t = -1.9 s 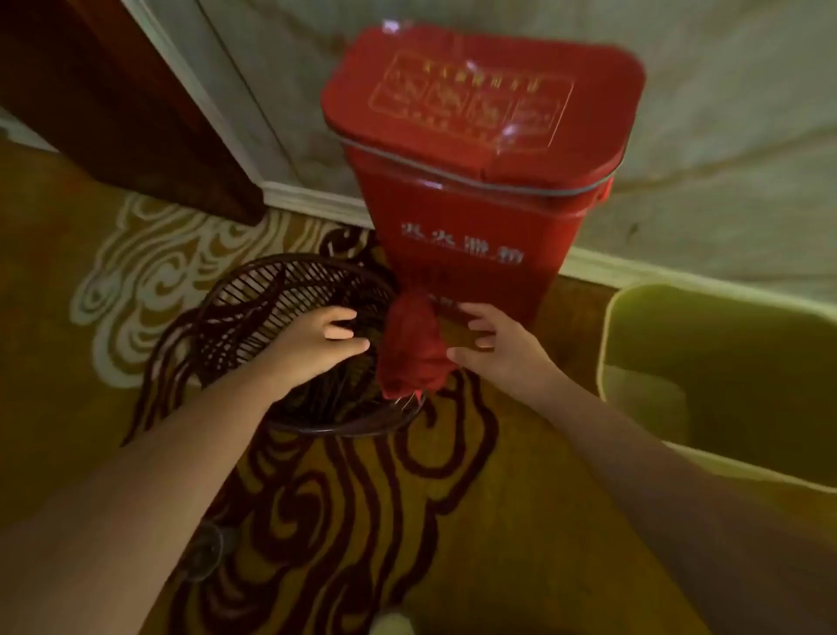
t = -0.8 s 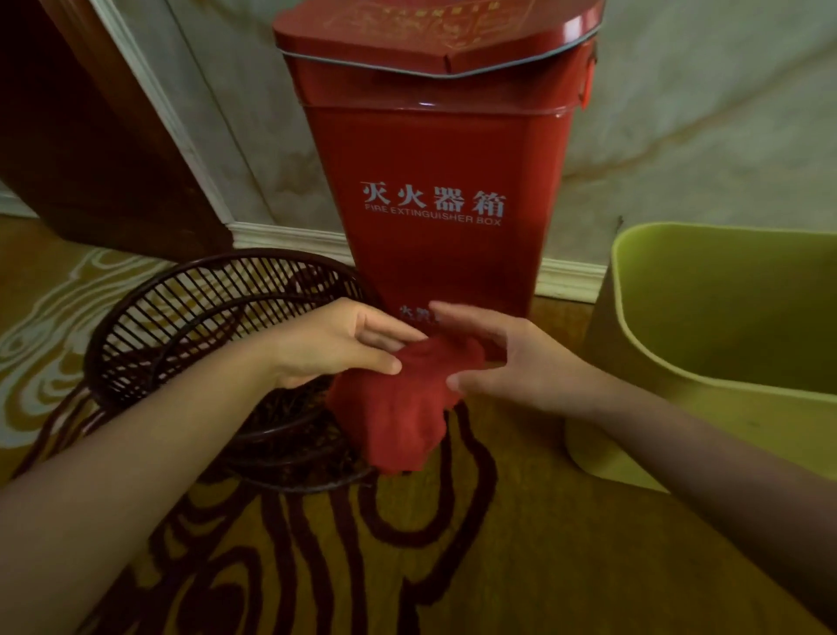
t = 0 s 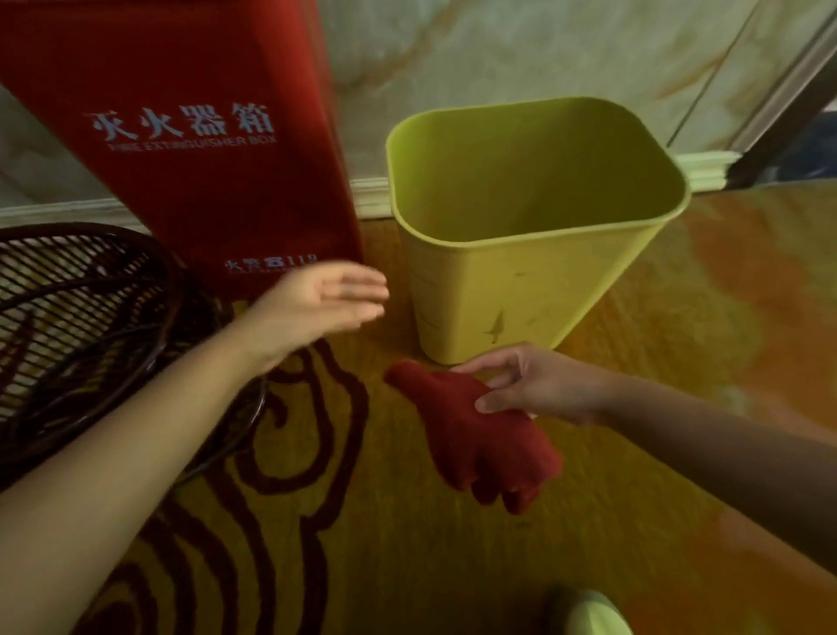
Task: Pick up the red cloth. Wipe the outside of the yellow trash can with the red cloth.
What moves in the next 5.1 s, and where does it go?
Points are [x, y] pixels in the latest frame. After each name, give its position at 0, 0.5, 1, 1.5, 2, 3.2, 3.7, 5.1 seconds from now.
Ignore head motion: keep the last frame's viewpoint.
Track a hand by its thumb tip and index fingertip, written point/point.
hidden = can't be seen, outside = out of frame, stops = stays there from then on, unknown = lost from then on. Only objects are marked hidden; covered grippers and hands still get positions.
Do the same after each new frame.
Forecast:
red cloth: [481, 436] [531, 393] [627, 316] [542, 233] [554, 290] [579, 281] [561, 188] [604, 201]
yellow trash can: [523, 229] [519, 229] [490, 246] [484, 256] [471, 249] [482, 256] [511, 247] [512, 194]
left hand: [381, 314]/[392, 284] [496, 249]/[514, 247] [474, 174]/[477, 152] [456, 168]/[472, 156] [398, 187]/[417, 148] [446, 205]/[471, 154] [474, 135]/[490, 116] [453, 126]/[468, 101]
right hand: [473, 410]/[444, 381] [539, 365]/[515, 333] [648, 282]/[643, 243] [477, 196]/[513, 122] [548, 215]/[576, 189] [567, 185]/[551, 186] [517, 109]/[498, 74] [637, 143]/[639, 131]

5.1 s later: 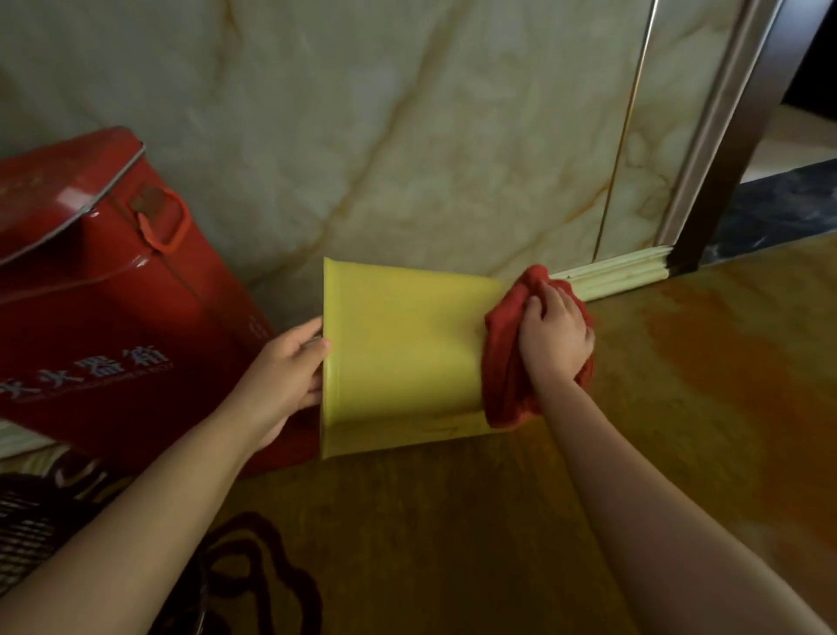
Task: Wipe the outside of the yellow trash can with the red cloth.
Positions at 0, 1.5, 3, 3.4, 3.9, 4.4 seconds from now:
red cloth: [523, 351] [480, 397] [485, 335] [554, 375] [427, 315] [491, 351]
yellow trash can: [432, 356] [414, 414] [458, 352] [468, 345] [440, 347] [424, 316]
left hand: [330, 337]/[346, 307] [319, 328]/[339, 323] [457, 253]/[447, 276] [416, 289]/[407, 309] [366, 288]/[382, 266] [353, 278]/[371, 247]
right hand: [536, 295]/[540, 278] [452, 348]/[461, 315] [483, 264]/[498, 231] [574, 309]/[562, 307] [395, 278]/[423, 219] [480, 304]/[502, 272]

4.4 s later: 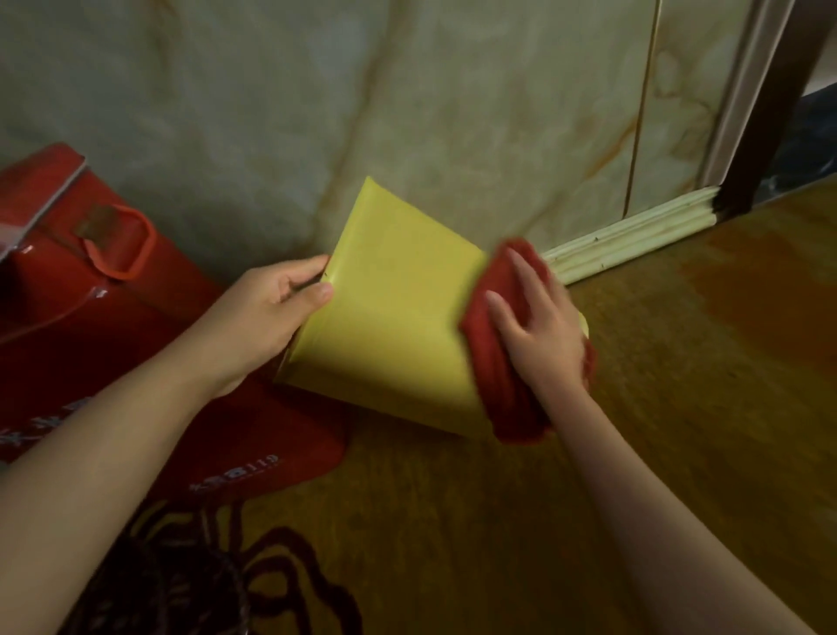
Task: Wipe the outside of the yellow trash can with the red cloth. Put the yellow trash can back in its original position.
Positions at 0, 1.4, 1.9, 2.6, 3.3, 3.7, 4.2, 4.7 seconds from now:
red cloth: [513, 343] [614, 430] [555, 580] [519, 609] [250, 609] outside outside [71, 633]
yellow trash can: [421, 321] [485, 317] [516, 325] [536, 327] [489, 315] stops
left hand: [336, 283]/[354, 242] [572, 327]/[568, 316] [523, 377]/[509, 368] [493, 401]/[495, 358] [190, 616]/[207, 551] outside outside outside/[50, 618]
right hand: [493, 291]/[516, 249] [596, 423]/[649, 365] [602, 574]/[570, 502] [546, 578]/[529, 510] [269, 587]/[238, 510] outside [57, 597]/[55, 548] [78, 563]/[93, 522]

